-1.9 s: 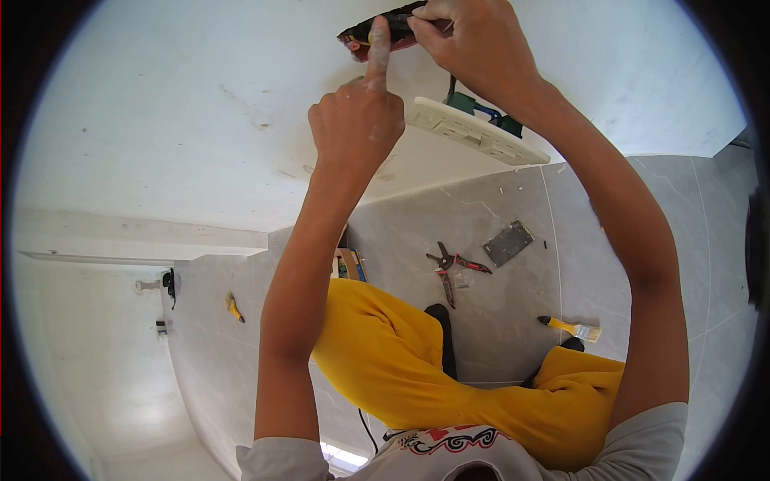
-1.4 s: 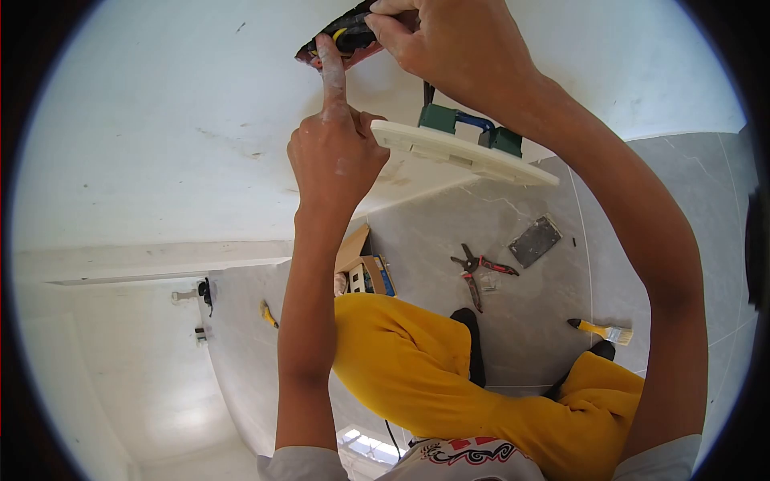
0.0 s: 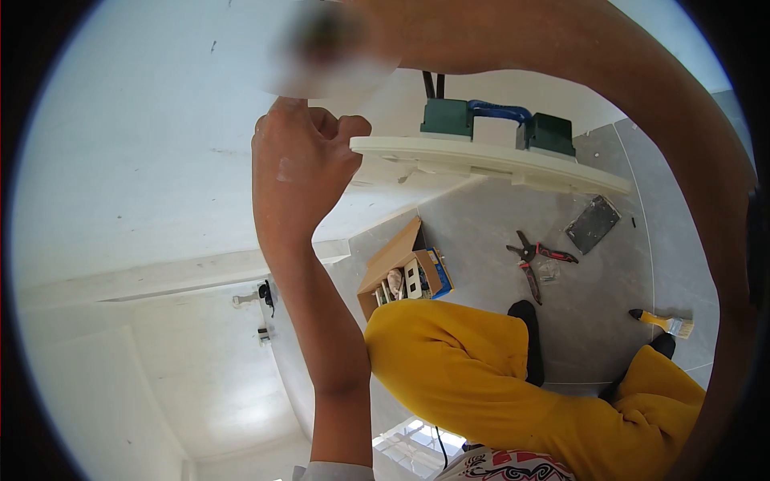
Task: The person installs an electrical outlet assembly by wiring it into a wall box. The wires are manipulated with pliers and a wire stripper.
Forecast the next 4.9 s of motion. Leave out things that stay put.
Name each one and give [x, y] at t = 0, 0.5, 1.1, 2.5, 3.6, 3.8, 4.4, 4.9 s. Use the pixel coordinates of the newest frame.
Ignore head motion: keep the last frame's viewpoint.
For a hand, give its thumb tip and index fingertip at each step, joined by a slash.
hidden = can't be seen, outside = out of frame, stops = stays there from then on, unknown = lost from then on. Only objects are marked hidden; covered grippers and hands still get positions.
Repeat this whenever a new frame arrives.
white outlet plate with green sockets: [493, 153] [517, 144] [482, 147] [503, 134] [429, 104] [423, 106] [437, 93] [443, 97]
black electrical wires: [433, 84] [456, 94] [350, 19] [356, 5] [378, 2] outside outside [395, 10]
left hand: [342, 137]/[307, 69] [350, 94]/[300, 61] [334, 85]/[315, 54] [349, 103]/[312, 22] [340, 102]/[318, 23] [329, 104]/[322, 15] [338, 102]/[310, 22] [342, 96]/[315, 29]
right hand: [376, 44]/[401, 44] [413, 19]/[413, 26] [377, 25]/[402, 20] [410, 16]/[423, 11] outside/[398, 5] outside/[404, 13] outside/[412, 10] [435, 17]/[407, 0]

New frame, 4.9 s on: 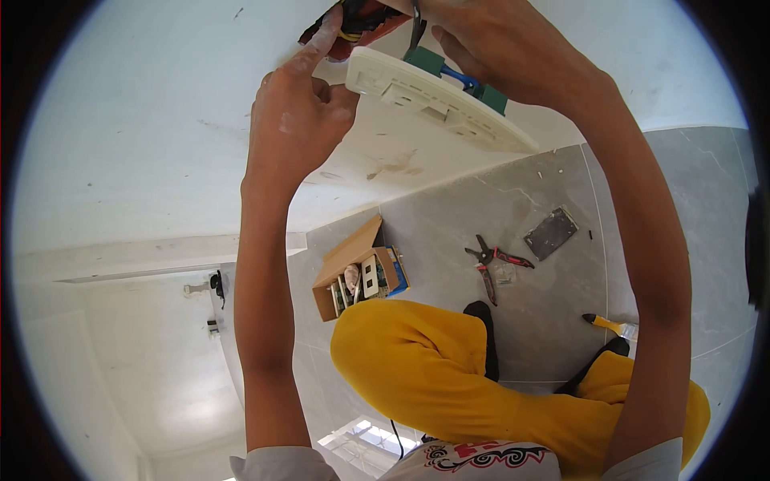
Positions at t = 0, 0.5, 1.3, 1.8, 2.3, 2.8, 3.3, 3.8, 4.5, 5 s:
white outlet plate with green sockets: [439, 102] [442, 94] [439, 88] [401, 98] [362, 85] [364, 72] [374, 87] [380, 72] [371, 55] [370, 38]
black electrical wires: [415, 18] outside outside [390, 1] [384, 10] [366, 4] [371, 8] [359, 2] [368, 7] [368, 7]
left hand: [348, 86]/[334, 19] [327, 88]/[334, 18] [350, 90]/[334, 17] [391, 107]/[344, 69] [339, 82]/[312, 55] [343, 68]/[310, 59] [340, 85]/[313, 57] [391, 83]/[322, 71] [386, 59]/[322, 73] [375, 52]/[328, 59]
right hand: [449, 32]/[426, 11] [445, 35]/[432, 18] outside/[413, 6] outside/[416, 11] [400, 24]/[439, 0] [426, 58]/[445, 36] [382, 10]/outside outside [410, 4]/outside [401, 31]/[427, 5]

